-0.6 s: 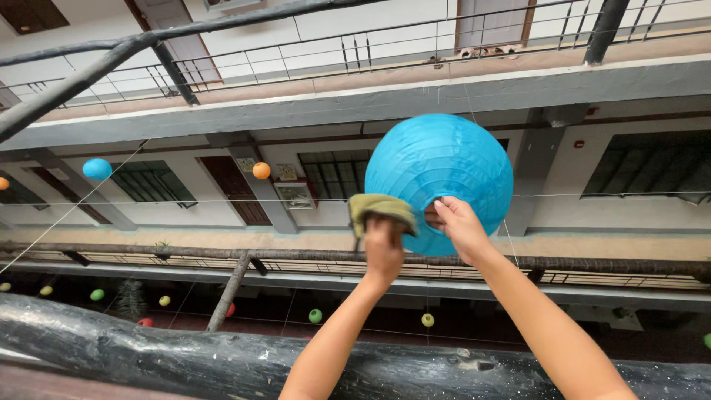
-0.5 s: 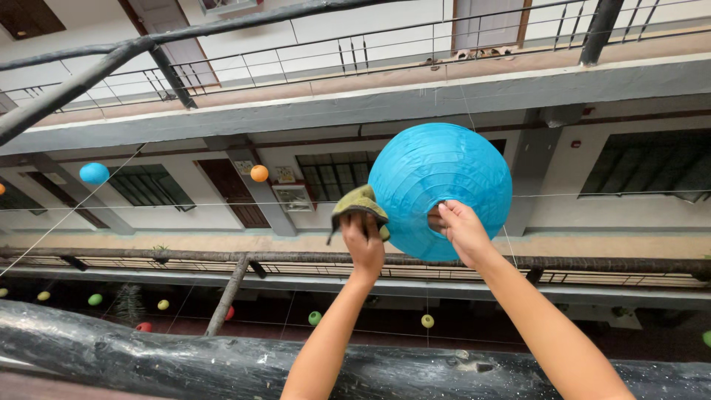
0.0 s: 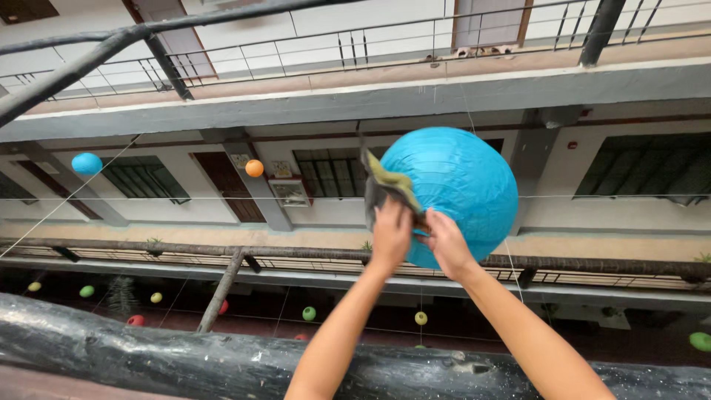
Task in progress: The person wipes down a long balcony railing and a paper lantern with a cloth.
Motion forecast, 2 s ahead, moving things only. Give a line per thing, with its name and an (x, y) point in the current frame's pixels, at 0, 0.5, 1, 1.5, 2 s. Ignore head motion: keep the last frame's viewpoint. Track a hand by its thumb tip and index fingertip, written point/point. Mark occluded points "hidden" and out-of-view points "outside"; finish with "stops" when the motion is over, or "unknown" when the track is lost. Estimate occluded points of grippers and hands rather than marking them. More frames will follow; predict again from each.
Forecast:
large blue paper lantern: (447, 197) (439, 206) (421, 206) (417, 222) (411, 245)
green and gray cloth: (388, 191) (410, 231) (367, 182) (414, 184) (447, 225)
left hand: (404, 210)/(406, 196) (427, 253)/(427, 242) (383, 199)/(385, 190) (421, 214)/(425, 205) (438, 239)/(443, 236)
right hand: (430, 214)/(417, 218) (483, 182)/(443, 186) (421, 213)/(423, 231) (404, 267)/(414, 254) (406, 286)/(406, 267)

